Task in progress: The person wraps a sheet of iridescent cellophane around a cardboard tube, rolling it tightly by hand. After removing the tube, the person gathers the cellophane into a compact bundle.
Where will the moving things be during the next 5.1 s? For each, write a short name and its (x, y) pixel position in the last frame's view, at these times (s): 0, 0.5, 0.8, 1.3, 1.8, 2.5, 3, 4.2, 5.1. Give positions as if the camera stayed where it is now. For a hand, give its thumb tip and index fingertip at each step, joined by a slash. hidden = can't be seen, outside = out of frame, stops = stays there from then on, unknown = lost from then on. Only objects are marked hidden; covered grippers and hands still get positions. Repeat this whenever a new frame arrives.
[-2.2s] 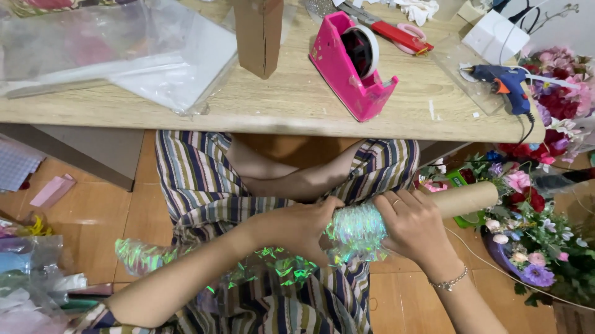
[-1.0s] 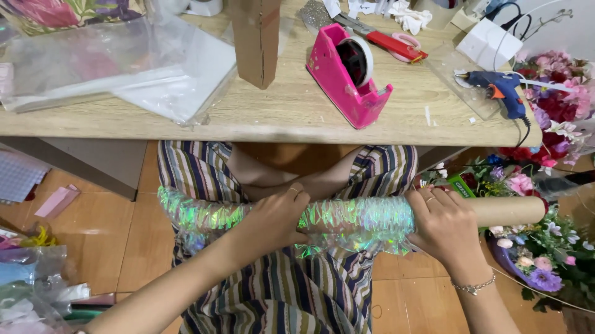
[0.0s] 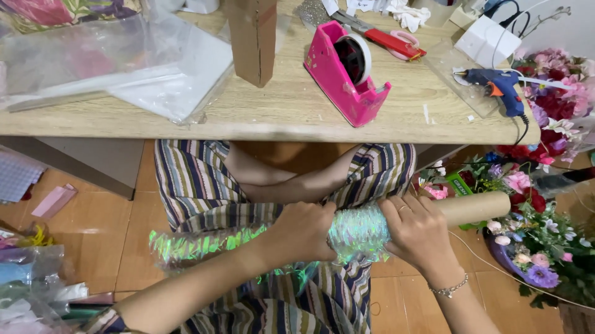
long cardboard tube: (335, 229) (347, 223) (360, 213) (352, 221) (368, 216) (387, 211) (385, 216) (367, 225) (404, 222)
iridescent cellophane sheet: (288, 243) (310, 238) (309, 225) (308, 232) (316, 226) (330, 219) (330, 222) (347, 233) (372, 231)
left hand: (329, 246)/(325, 218) (317, 240)/(325, 209) (338, 221)/(296, 202) (296, 243)/(306, 209) (313, 259)/(296, 203) (312, 243)/(304, 192) (297, 242)/(292, 209) (324, 254)/(322, 227) (349, 230)/(323, 221)
right hand: (400, 216)/(393, 216) (413, 220)/(402, 211) (419, 210)/(417, 205) (423, 212)/(415, 210) (435, 214)/(422, 198) (446, 207)/(439, 206) (434, 204)/(431, 202) (410, 223)/(411, 213) (466, 218)/(450, 204)

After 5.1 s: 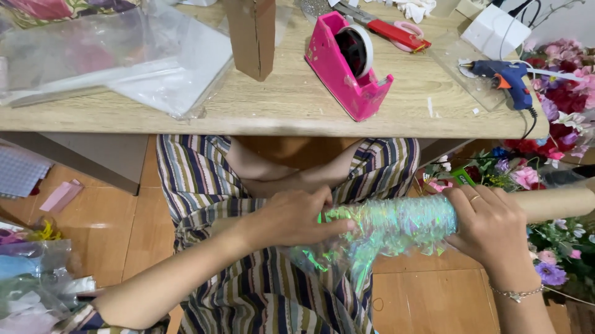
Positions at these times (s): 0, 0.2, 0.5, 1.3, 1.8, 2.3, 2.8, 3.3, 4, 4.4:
long cardboard tube: (409, 218) (395, 224) (407, 211) (380, 218) (361, 217) (365, 206) (370, 219) (338, 211) (298, 215) (322, 224)
iridescent cellophane sheet: (377, 227) (367, 235) (377, 219) (369, 226) (361, 223) (351, 216) (361, 227) (344, 224) (325, 227) (321, 234)
left hand: (353, 226)/(327, 217) (323, 234)/(324, 215) (324, 211)/(302, 179) (320, 251)/(306, 225) (321, 247)/(325, 205) (314, 223)/(291, 210) (340, 230)/(318, 214) (335, 204)/(313, 197) (338, 226)/(309, 201) (334, 236)/(317, 204)
right hand: (473, 214)/(457, 200) (465, 216)/(452, 203) (468, 208)/(461, 199) (448, 203)/(430, 197) (415, 204)/(414, 203) (426, 198)/(412, 189) (420, 197)/(413, 199) (388, 202)/(386, 200) (360, 229)/(352, 219) (356, 214)/(345, 211)

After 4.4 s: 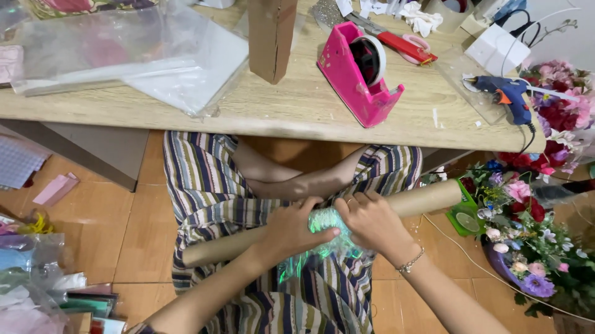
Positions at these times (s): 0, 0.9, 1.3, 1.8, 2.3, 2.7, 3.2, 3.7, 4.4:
long cardboard tube: (325, 223) (328, 216) (324, 220) (300, 224) (279, 238) (279, 245) (299, 228) (466, 169) (322, 98)
iridescent cellophane sheet: (324, 232) (325, 229) (325, 234) (325, 233) (324, 246) (326, 249) (334, 233) (393, 205) (232, 213)
left hand: (339, 234)/(321, 204) (349, 229)/(337, 172) (348, 230)/(337, 209) (346, 232)/(330, 211) (334, 252)/(311, 223) (335, 258)/(303, 234) (340, 240)/(308, 222) (390, 194)/(381, 156) (223, 192)/(255, 150)
right hand: (359, 214)/(348, 211) (352, 209)/(354, 210) (350, 210)/(351, 213) (358, 219)/(341, 194) (352, 235)/(339, 210) (371, 245)/(352, 225) (368, 247)/(367, 203) (503, 194)/(496, 116) (219, 190)/(227, 135)

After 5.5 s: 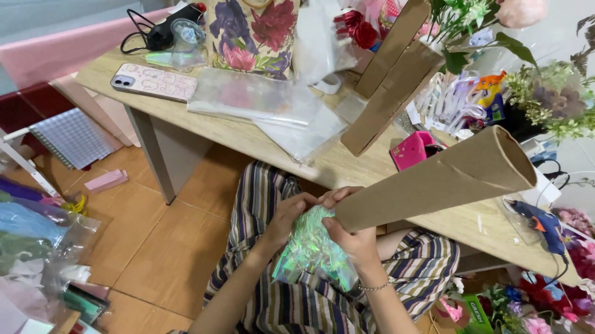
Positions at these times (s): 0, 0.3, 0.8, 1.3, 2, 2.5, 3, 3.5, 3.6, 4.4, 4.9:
long cardboard tube: (395, 197) (391, 192) (390, 198) (392, 213) (389, 219) (383, 225) (368, 224) (363, 203) (367, 203) (368, 174) (427, 244)
iridescent cellophane sheet: (311, 244) (305, 244) (300, 248) (295, 252) (289, 254) (287, 256) (278, 257) (263, 242) (266, 245) (299, 270) (277, 256)
left hand: (305, 196)/(323, 203) (299, 201)/(321, 195) (306, 199)/(322, 195) (298, 208)/(323, 211) (296, 213)/(311, 227) (295, 220)/(305, 230) (284, 217)/(299, 224) (308, 253)/(290, 196) (316, 263)/(286, 197) (319, 234)/(309, 217) (343, 248)/(334, 230)
right hand: (321, 217)/(338, 198) (311, 215)/(330, 193) (305, 218)/(324, 197) (299, 227)/(317, 206) (294, 233)/(311, 215) (292, 234)/(309, 218) (278, 236)/(293, 219) (288, 225)/(295, 206) (295, 224)/(297, 204) (291, 236)/(318, 187) (348, 239)/(361, 237)

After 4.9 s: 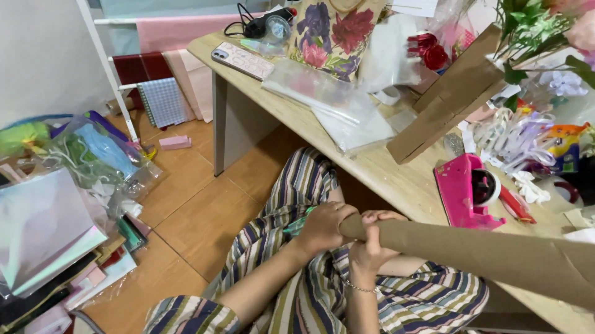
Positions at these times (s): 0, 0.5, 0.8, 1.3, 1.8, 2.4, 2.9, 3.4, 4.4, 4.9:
long cardboard tube: (446, 247) (439, 256) (417, 266) (400, 294) (353, 287) (358, 305) (365, 320) outside outside outside
iridescent cellophane sheet: (299, 224) (300, 215) (307, 209) (319, 210) (326, 220) (339, 232) (348, 239) (348, 247) (353, 251) (355, 250)
left hand: (362, 234)/(357, 217) (358, 238)/(363, 212) (345, 231)/(357, 214) (357, 233)/(361, 228) (351, 256)/(358, 252) (359, 278)/(367, 269) (367, 280)/(373, 276) (358, 291)/(379, 286) (367, 298)/(389, 295) (367, 297)/(393, 295)
right hand: (368, 219)/(381, 219) (391, 227)/(390, 221) (355, 249)/(383, 226) (349, 265)/(369, 243) (331, 274)/(355, 271) (339, 296)/(364, 294) (346, 316)/(373, 312) outside/(386, 332) outside outside

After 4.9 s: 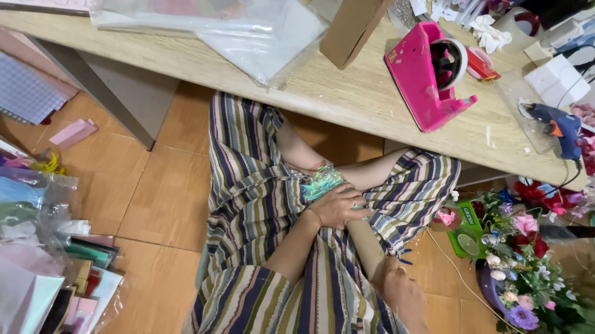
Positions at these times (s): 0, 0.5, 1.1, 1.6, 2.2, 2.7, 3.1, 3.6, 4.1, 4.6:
long cardboard tube: (377, 265) (378, 275) (388, 291) (430, 204) (503, 55) (481, 72) stops
iridescent cellophane sheet: (322, 184) (321, 183) (320, 185) (321, 176) (326, 169) (317, 165) (315, 168) (318, 167) (312, 179) (333, 179)
left hand: (348, 223)/(371, 214) (350, 223)/(369, 215) (356, 212)/(362, 197) (350, 194)/(354, 177) (344, 180)/(346, 162) (334, 176)/(335, 154) (331, 168)/(332, 150) (326, 177)/(315, 149) (315, 170)/(302, 165) (318, 171)/(317, 168)
right hand: (374, 282)/(393, 273) (396, 286)/(397, 275) (383, 310)/(407, 298) unknown

